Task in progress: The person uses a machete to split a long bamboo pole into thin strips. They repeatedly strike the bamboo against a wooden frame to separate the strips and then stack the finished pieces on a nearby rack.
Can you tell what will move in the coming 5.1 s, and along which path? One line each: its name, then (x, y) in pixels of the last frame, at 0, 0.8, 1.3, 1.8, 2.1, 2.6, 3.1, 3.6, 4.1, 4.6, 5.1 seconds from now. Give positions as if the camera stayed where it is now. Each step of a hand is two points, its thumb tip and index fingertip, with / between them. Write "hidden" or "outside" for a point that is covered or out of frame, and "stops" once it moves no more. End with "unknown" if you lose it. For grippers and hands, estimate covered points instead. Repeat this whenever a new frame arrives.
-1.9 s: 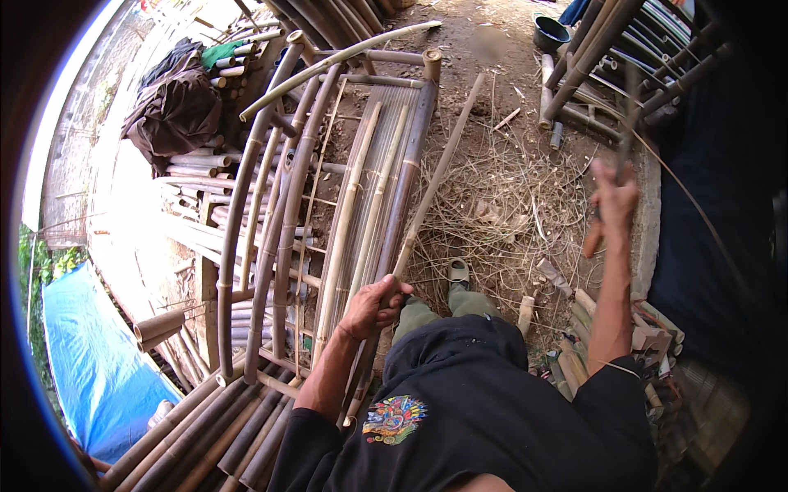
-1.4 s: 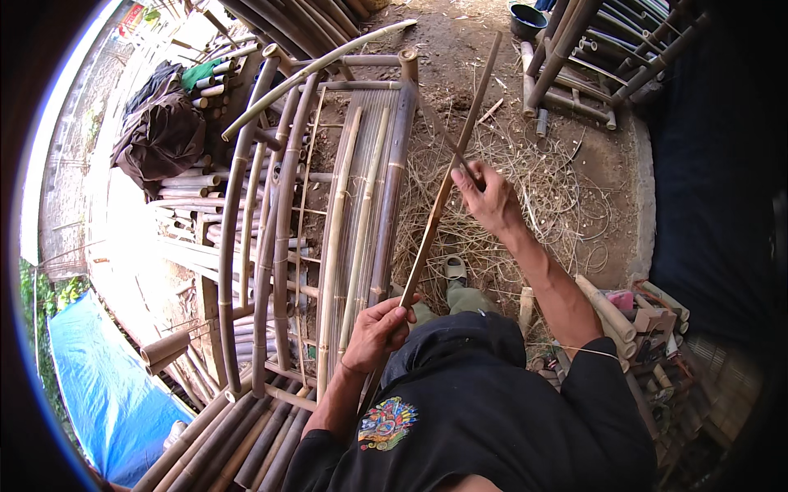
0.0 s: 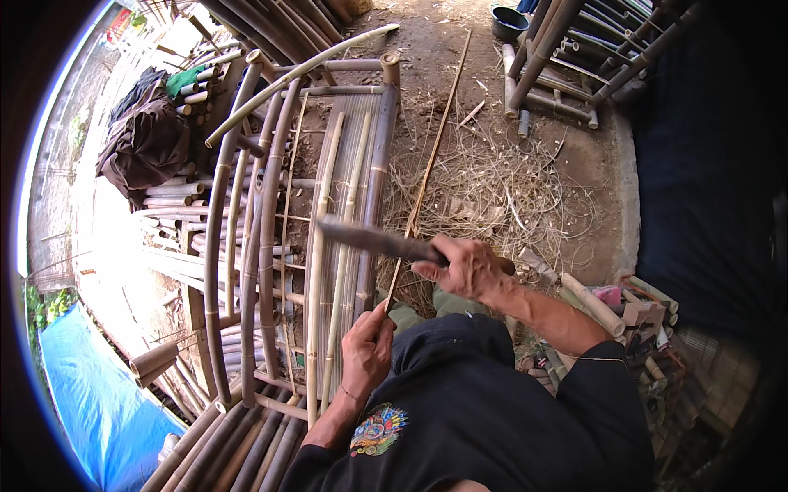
machete with wooden handle: (406, 248) (468, 150) (605, 107) (461, 168) (450, 194) (475, 160) (548, 95) (543, 142) (293, 178) (285, 152) (300, 129)
long thin bamboo strip: (421, 197) (447, 210) (421, 222) (448, 176) (451, 171) (456, 189) (476, 202) (114, 393) (221, 266) (270, 232) (279, 206)
left hand: (390, 321)/(390, 299) (386, 363)/(389, 344) (338, 400)/(343, 394) (410, 286)/(412, 265) (411, 296)/(410, 275) (410, 320)/(411, 300) (368, 396)/(376, 381) (148, 407)/(148, 393) (146, 405)/(154, 397) (237, 384)/(238, 377) (235, 311)/(238, 310)
right hand: (416, 268)/(442, 253) (480, 177)/(500, 184) (595, 104)/(596, 130) (451, 221)/(470, 220) (450, 230)/(471, 221) (474, 196)/(490, 197) (553, 127)/(559, 143) (545, 159)/(563, 153) (309, 176)/(320, 189) (292, 156)/(299, 160) (309, 134)/(314, 137)

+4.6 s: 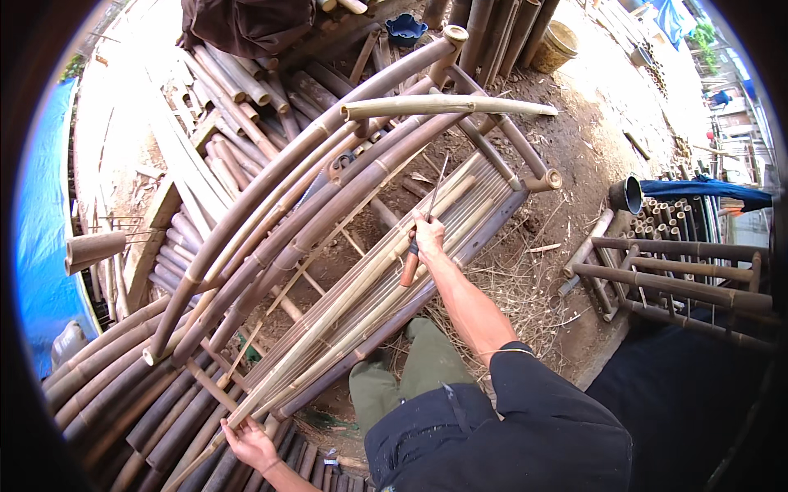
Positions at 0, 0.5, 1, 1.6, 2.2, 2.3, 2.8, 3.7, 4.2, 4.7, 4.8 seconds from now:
machete with wooden handle: (425, 221) (442, 183) (462, 210) (475, 237) (457, 240) stops
long thin bamboo strip: (345, 299) (365, 260) (366, 250) (324, 300) (303, 317) (297, 317) (294, 326) (310, 314) (310, 312) (320, 300) (330, 291)
left hand: (222, 427)/(221, 416) (256, 366)/(255, 357) (271, 328)/(276, 323) (302, 312)/(305, 317) (277, 337)/(274, 343) (275, 336)/(272, 343) (282, 342)/(275, 346) (280, 341)/(275, 345) (280, 342)/(275, 346) (297, 328)/(294, 329) (298, 328)/(294, 329)
right hand: (414, 210)/(416, 219) (433, 179)/(434, 186) (456, 200)/(461, 206) (462, 245)/(487, 238) (367, 260)/(358, 246) (344, 275)/(336, 263) (337, 282)/(340, 279) (346, 282)/(348, 273) (343, 279)/(349, 275) (346, 267)/(345, 255) (368, 242)/(370, 232)

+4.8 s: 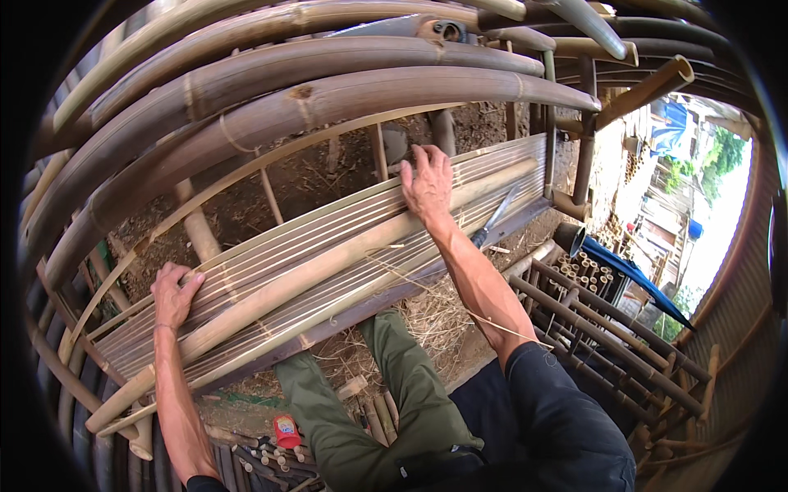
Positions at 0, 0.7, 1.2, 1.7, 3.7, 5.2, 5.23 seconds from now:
machete with wooden handle: (494, 218) (494, 218) (494, 218) (494, 218) (495, 227) (591, 478) (586, 481)
long thin bamboo strip: (289, 226) (273, 233) (258, 238) (243, 247) (327, 278) outside outside
left hand: (200, 279)/(189, 276) (196, 281)/(185, 277) (203, 279)/(175, 265) (147, 321)/(115, 311) (210, 418)/(179, 417) outside outside
right hand: (398, 168)/(409, 154) (433, 172)/(439, 157) (439, 167)/(444, 154) (334, 212)/(328, 182) (466, 229)/(469, 234) (575, 448)/(562, 444) (570, 450)/(557, 446)

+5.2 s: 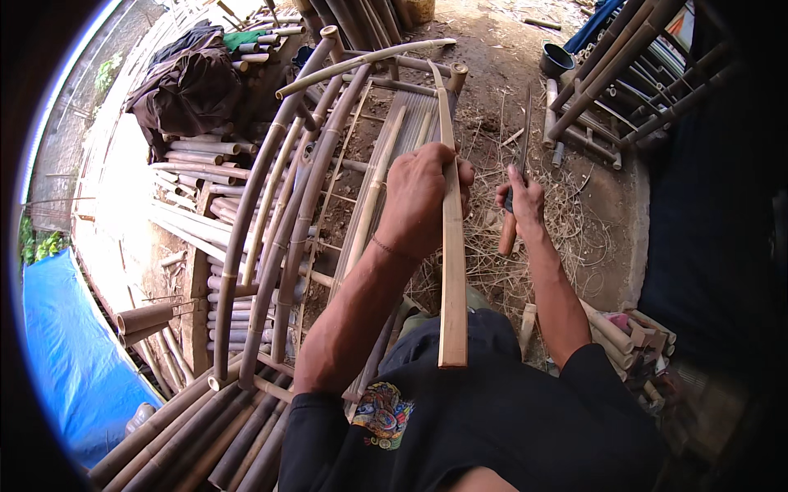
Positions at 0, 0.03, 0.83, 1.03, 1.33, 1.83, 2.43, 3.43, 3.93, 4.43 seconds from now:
machete with wooden handle: (521, 166) (526, 174) (397, 272) (405, 233) (414, 204) (424, 183) (411, 238) (432, 167) (414, 190) (419, 175)
long thin bamboo strip: (451, 184) (448, 182) (401, 228) (407, 227) (411, 232) (423, 228) hidden (433, 227) (423, 230) (427, 223)
left hand: (443, 151)/(462, 157) (442, 148)/(461, 158) (385, 293)/(397, 281) (394, 292)/(405, 282) (398, 296)/(409, 286) (402, 324)/(415, 312) unknown
right hand: (512, 168)/(506, 179) (517, 174)/(512, 184) (418, 291)/(434, 270) (424, 268)/(441, 251) (431, 237)/(449, 230) (443, 226)/(461, 226) (436, 261)/(452, 256) (452, 211)/(472, 217) (443, 232)/(459, 235) (440, 213)/(456, 215)

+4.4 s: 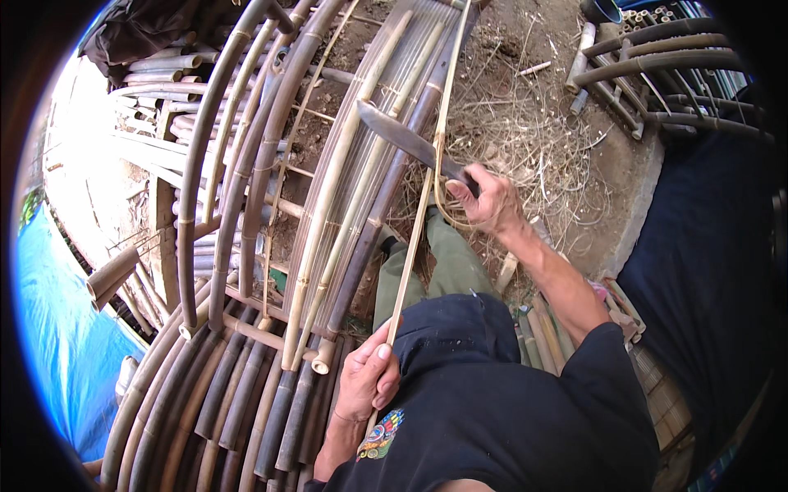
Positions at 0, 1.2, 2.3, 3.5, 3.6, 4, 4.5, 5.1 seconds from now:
machete with wooden handle: (428, 154) (634, 392) (552, 283) (568, 258) (544, 278) (589, 247) (507, 320) (581, 241)
long thin bamboo strip: (424, 203) (618, 219) (586, 263) (567, 289) (576, 277) (570, 282) (563, 283) (564, 280)
left hand: (386, 341)/(396, 316) (611, 221)/(598, 186) (508, 357)/(516, 311) (497, 373)/(503, 346) (496, 373)/(501, 345) (486, 371)/(496, 345) (485, 374)/(497, 335) (475, 375)/(492, 340)
right hand: (444, 191)/(464, 187) (632, 395)/(630, 371) (567, 307)/(571, 282) (553, 303)/(562, 285) (553, 303)/(564, 285) (579, 295)/(578, 276) (540, 330)/(551, 302) (569, 297)/(576, 276)

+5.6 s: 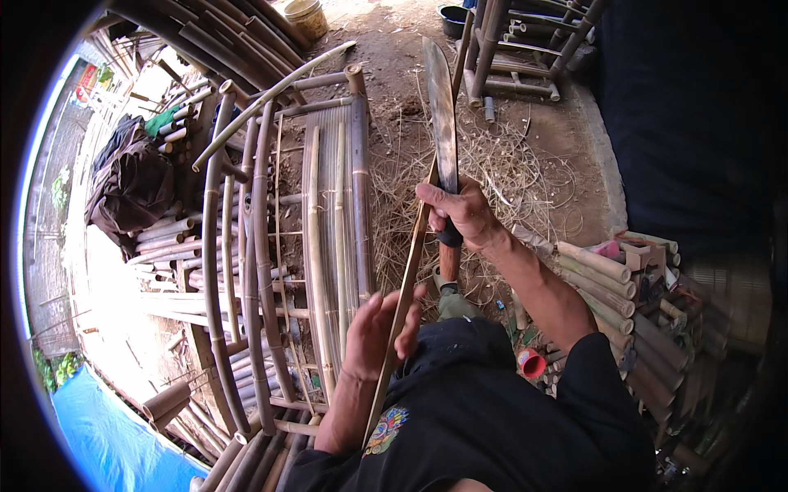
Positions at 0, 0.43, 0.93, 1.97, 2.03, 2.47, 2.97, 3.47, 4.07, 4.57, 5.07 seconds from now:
machete with wooden handle: (447, 160) (443, 232) (440, 264) (441, 262) (442, 275) (448, 264) (501, 221) (362, 177) (340, 140) (344, 241) (348, 226)
long thin bamboo strip: (422, 221) (391, 189) (387, 198) (390, 205) (389, 206) (394, 209) (176, 154) (283, 262) (314, 201) (332, 182) (339, 183)
left hand: (386, 293)/(420, 283) (387, 272)/(394, 245) (398, 272)/(397, 248) (408, 299)/(403, 248) (415, 301)/(402, 244) (413, 277)/(415, 269) (158, 32)/(189, 28) (248, 306)/(260, 278) (315, 321)/(331, 313) (335, 245)/(347, 246) (344, 240)/(347, 245)
right hand: (421, 191)/(426, 199) (458, 259)/(480, 238) (454, 285)/(480, 258) (461, 289)/(485, 266) (461, 296)/(486, 267) (463, 288)/(494, 260) (489, 248)/(468, 248) (331, 179)/(327, 197) (320, 131)/(337, 145) (353, 241)/(369, 224) (355, 228)/(376, 218)

